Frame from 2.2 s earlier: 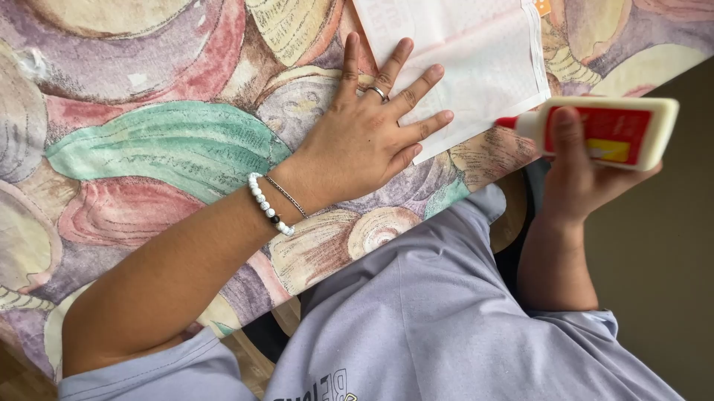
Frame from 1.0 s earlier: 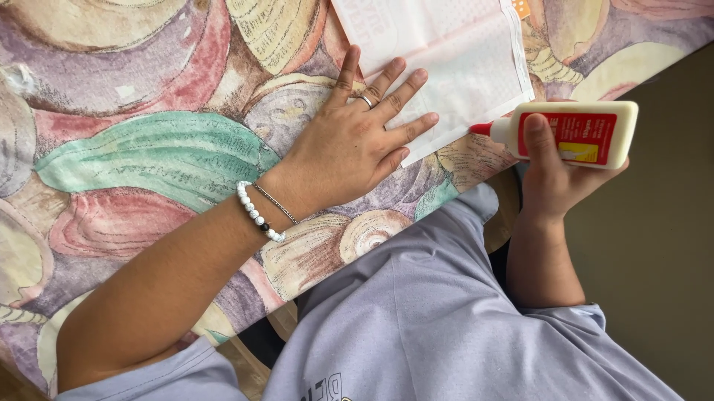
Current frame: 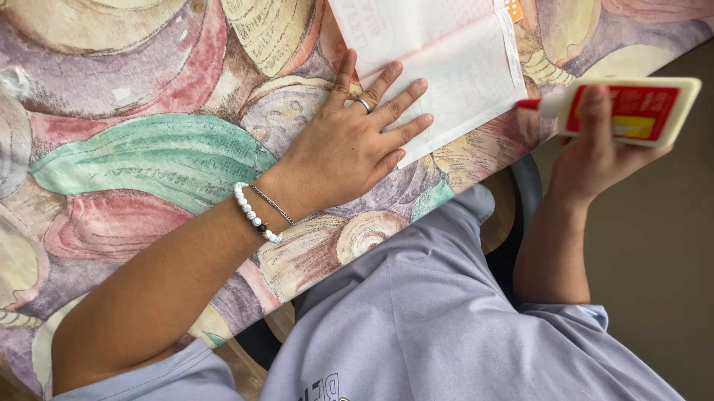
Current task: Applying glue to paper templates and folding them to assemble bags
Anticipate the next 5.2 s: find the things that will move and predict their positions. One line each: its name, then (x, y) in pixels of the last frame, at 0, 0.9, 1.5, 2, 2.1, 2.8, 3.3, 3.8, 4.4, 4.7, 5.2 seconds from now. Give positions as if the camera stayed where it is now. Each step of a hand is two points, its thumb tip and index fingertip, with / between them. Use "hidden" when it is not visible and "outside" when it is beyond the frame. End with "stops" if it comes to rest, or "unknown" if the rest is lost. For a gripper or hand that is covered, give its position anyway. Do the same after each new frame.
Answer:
white glue bottle with red tip: (620, 110) (649, 40) stops
orange and white paper bag template: (435, 65) (432, 64) (464, 123) (430, 136) (446, 88) (412, 75) (401, 98) (406, 105) (437, 91) (424, 94) (410, 74)
left hand: (407, 153)/(432, 119) (385, 149)/(408, 142) outside/(323, 24) (394, 110)/(397, 108) (377, 82)/(385, 71) (369, 46)/(362, 12) (361, 66)/(361, 45) (362, 74)/(352, 58) (380, 96)/(372, 71) (356, 77)/(351, 57) (341, 31)/outside
right hand: (601, 90)/(653, 109) (471, 42)/outside (507, 91)/(491, 70) (498, 92)/(477, 14) (601, 28)/outside (465, 83)/outside (486, 40)/outside (493, 53)/outside (442, 105)/outside (494, 18)/outside (457, 108)/outside

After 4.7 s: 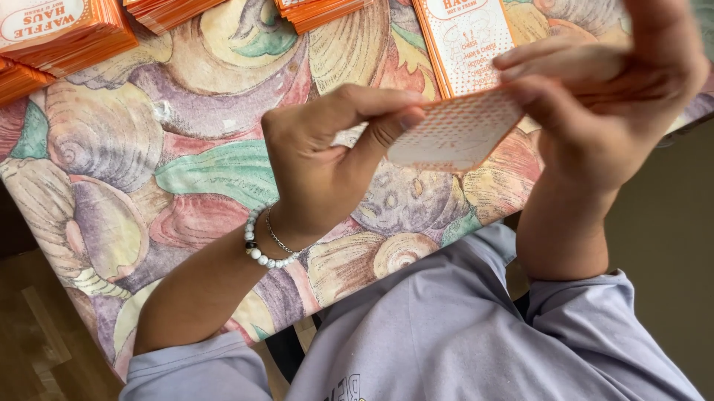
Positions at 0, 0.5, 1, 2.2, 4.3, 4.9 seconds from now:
orange and white paper bag template: (460, 131) (449, 119) (459, 108) (468, 123) (687, 52) outside
left hand: (415, 115)/(413, 103) (405, 87)/(397, 42) (390, 75)/(384, 70) (390, 85)/(390, 88) (450, 223)/(472, 204) (475, 140)/(490, 104)
right hand: (514, 84)/outside (485, 148)/(532, 37) (534, 116)/(620, 33) (553, 92)/(603, 54) (680, 27)/(696, 31) (612, 34)/(658, 2)

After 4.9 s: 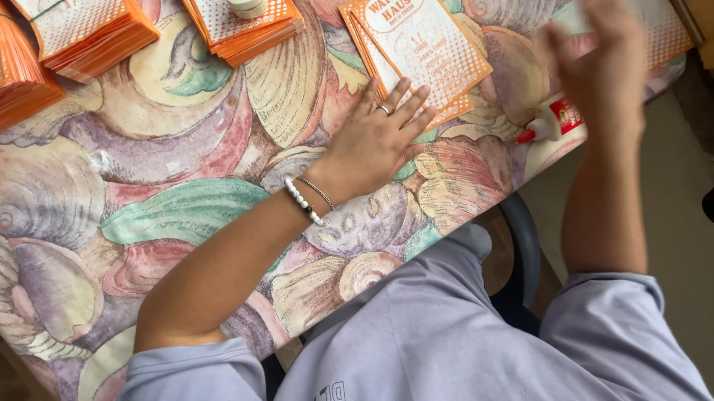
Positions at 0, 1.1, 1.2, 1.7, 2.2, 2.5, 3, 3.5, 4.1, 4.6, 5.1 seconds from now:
white glue bottle with red tip: (563, 115) (563, 115) (563, 115) (570, 104) (671, 156) (485, 162) (471, 167) (489, 152) (467, 170) (466, 169) (496, 151)
orange and white paper bag template: (424, 47) (411, 75) (406, 78) (409, 89) (413, 90) (414, 94) stops
left hand: (426, 147)/(437, 109) (388, 142)/(407, 104) (380, 156)/(402, 113) (391, 165)/(413, 119) (398, 178)/(424, 116) stops
right hand: (548, 28)/outside (458, 123)/(466, 72) (489, 112)/(504, 64) (568, 120)/(567, 84) (638, 104)/(663, 59) (451, 167)/(470, 144) (442, 170)/(466, 157) (464, 156)/(526, 160) (443, 173)/(504, 170) (447, 164)/(483, 173) (480, 144)/(537, 157)

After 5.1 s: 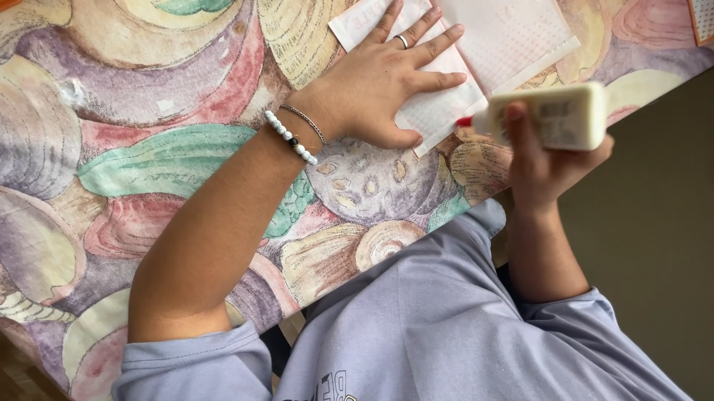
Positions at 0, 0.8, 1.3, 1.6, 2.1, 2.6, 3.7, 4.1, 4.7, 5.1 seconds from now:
white glue bottle with red tip: (541, 118) (677, 78) (576, 132) (487, 174) (488, 181) (515, 160) (565, 133) (589, 119) (620, 102) (621, 87)
orange and white paper bag template: (457, 50) (402, 82) (418, 77) (419, 74) (417, 79) (415, 79) (414, 81) (414, 80) (412, 80) (408, 79)
left hand: (419, 141)/(466, 76) (406, 130)/(435, 84) (456, 116)/(463, 63) (413, 175)/(429, 122) (412, 180)/(428, 121) (412, 179)/(429, 120) (412, 181)/(430, 121) (412, 181)/(430, 121) (412, 179)/(429, 122) (410, 176)/(413, 136)
right hand: (520, 109)/(584, 128) (703, 68)/(660, 68) (550, 127)/(596, 117) (453, 178)/(505, 176) (458, 180)/(513, 175) (490, 159)/(560, 168) (539, 126)/(599, 136) (562, 113)/(618, 126) (594, 95)/(642, 108) (606, 74)/(629, 80)

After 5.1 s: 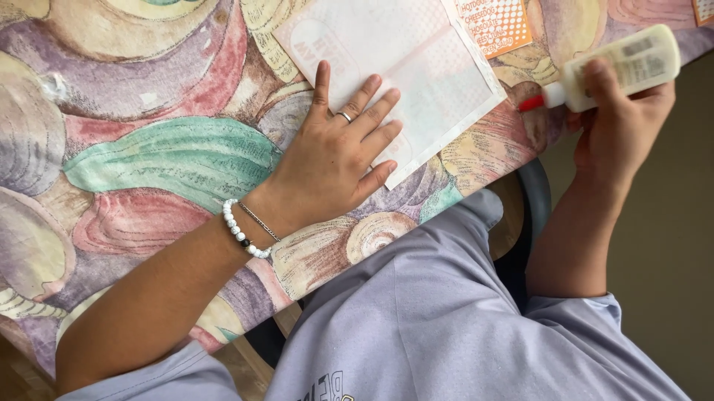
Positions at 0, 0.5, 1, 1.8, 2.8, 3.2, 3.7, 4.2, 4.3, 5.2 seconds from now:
orange and white paper bag template: (393, 67) (411, 107) (412, 105) (425, 148) (437, 116) (440, 112) (424, 127) (409, 138) (407, 138) (416, 130)
left hand: (398, 166)/(400, 126) (378, 166)/(390, 175) (380, 174)/(396, 175) (312, 100)/(318, 118) (375, 121)/(368, 128) (391, 136)/(380, 66) (385, 112)/(389, 94) (368, 105)/(374, 88) (371, 112)/(378, 90) (362, 84)/(352, 90)
right hand: (599, 58)/(623, 64) (482, 75)/(516, 5) (441, 76)/outside (474, 100)/(503, 38) (582, 174)/outside (463, 99)/outside (484, 106)/(561, 4) (458, 117)/(522, 10) (404, 150)/(428, 52) (467, 139)/(518, 18)

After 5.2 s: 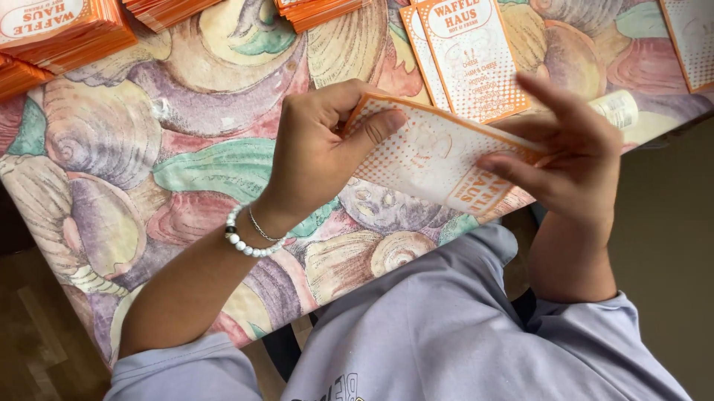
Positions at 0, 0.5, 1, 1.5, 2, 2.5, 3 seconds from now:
orange and white paper bag template: (441, 156) (458, 147) (461, 150) (459, 155) (457, 162) (462, 199) (439, 210)
left hand: (403, 116)/(393, 121) (391, 109)/(389, 99) (403, 139)/(400, 125) (400, 138)/(399, 128) (399, 143)/(396, 140) (405, 210)/(429, 180) (424, 254)/(420, 192)
right hand: (483, 168)/(525, 77) (517, 128)/(578, 68) (524, 116)/(585, 66) (526, 110)/(578, 68) (522, 110)/(565, 72) (482, 149)/(488, 132) (441, 186)/(431, 172)

